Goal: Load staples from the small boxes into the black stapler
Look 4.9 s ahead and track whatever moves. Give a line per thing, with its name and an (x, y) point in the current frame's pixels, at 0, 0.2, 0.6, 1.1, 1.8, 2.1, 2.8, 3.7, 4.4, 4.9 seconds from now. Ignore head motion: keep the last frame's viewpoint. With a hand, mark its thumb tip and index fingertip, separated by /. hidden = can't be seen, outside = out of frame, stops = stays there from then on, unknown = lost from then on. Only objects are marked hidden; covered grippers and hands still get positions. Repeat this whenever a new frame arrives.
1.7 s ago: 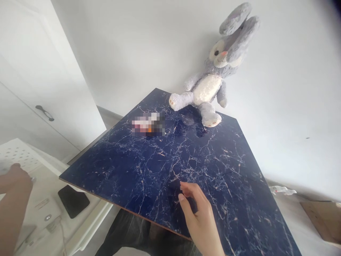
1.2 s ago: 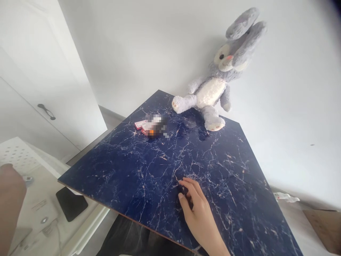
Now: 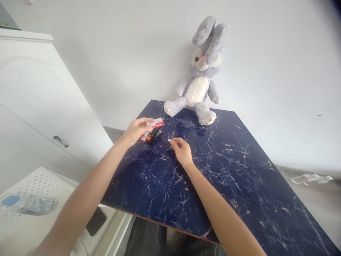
red and white staple box: (156, 123) (162, 135) (170, 143) (170, 143) (167, 142) (166, 143) (166, 143) (165, 144) (163, 133) (144, 135)
silver strip of staples: (170, 140) (172, 144) (175, 142) (177, 140) (175, 139) (176, 141) (175, 141) hidden hidden hidden
left hand: (152, 131)/(153, 122) (159, 139)/(160, 131) (166, 149)/(168, 140) (164, 145)/(169, 140) (162, 141)/(164, 138) (162, 141)/(163, 138) (161, 141)/(162, 138) (161, 140)/(163, 138) (154, 132)/(156, 128) (143, 132)/(144, 129)
right hand: (172, 141)/(171, 142) (174, 144)/(174, 142) (178, 141)/(178, 141) (180, 140)/(180, 140) (178, 141)/(178, 140) (178, 141)/(179, 140) (178, 141)/(176, 140) (174, 144)/(173, 143) (173, 143)/(173, 137) (158, 137)/(159, 128)

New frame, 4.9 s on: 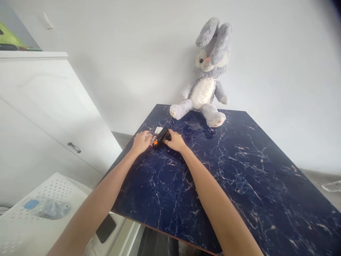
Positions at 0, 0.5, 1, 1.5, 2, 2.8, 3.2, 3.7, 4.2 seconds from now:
black stapler with orange tip: (161, 138) (165, 142) (191, 151) (207, 154) (200, 155) (202, 156) (207, 156) stops
red and white staple box: (151, 139) (152, 139) (181, 180) stops
red and white staple box: (148, 138) (148, 138) (148, 138) (148, 138) (148, 138) (165, 163) (189, 160) (187, 159) (193, 162)
small white staple box: (158, 130) (158, 130) (165, 133) (193, 165) stops
left hand: (150, 135)/(151, 133) (154, 138)/(155, 134) (166, 133)/(169, 131) (179, 143)/(182, 143) (184, 150)/(185, 148) (173, 165)/(172, 158) (189, 147)/(180, 152) (189, 152)/(186, 149) (196, 169)/(198, 158)
right hand: (165, 140)/(166, 131) (169, 143)/(171, 141) (197, 157)/(202, 156) (213, 160)/(213, 156) (205, 161)/(203, 152) (216, 156)/(210, 155) (191, 171)/(191, 153) (193, 170)/(191, 161) (201, 162)/(203, 152)

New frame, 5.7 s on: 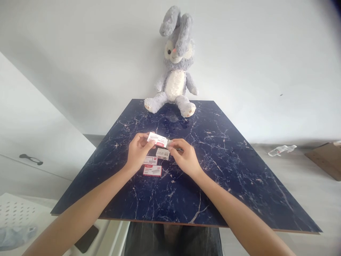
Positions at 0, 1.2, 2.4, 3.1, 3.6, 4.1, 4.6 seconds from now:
red and white staple box: (158, 140) (163, 147) (163, 145) (163, 146) (159, 139) (162, 144) (161, 143)
left hand: (155, 142)/(151, 138) (162, 152)/(158, 141) (163, 152)/(153, 144) (162, 151)/(154, 144) (154, 141)/(151, 137) (162, 148)/(159, 140) (161, 147)/(157, 140)
right hand: (170, 148)/(170, 147) (173, 147)/(172, 149) (176, 143)/(177, 146) (178, 143)/(180, 144) (191, 135)/(191, 134) (181, 138)/(180, 138) (178, 142)/(178, 138)

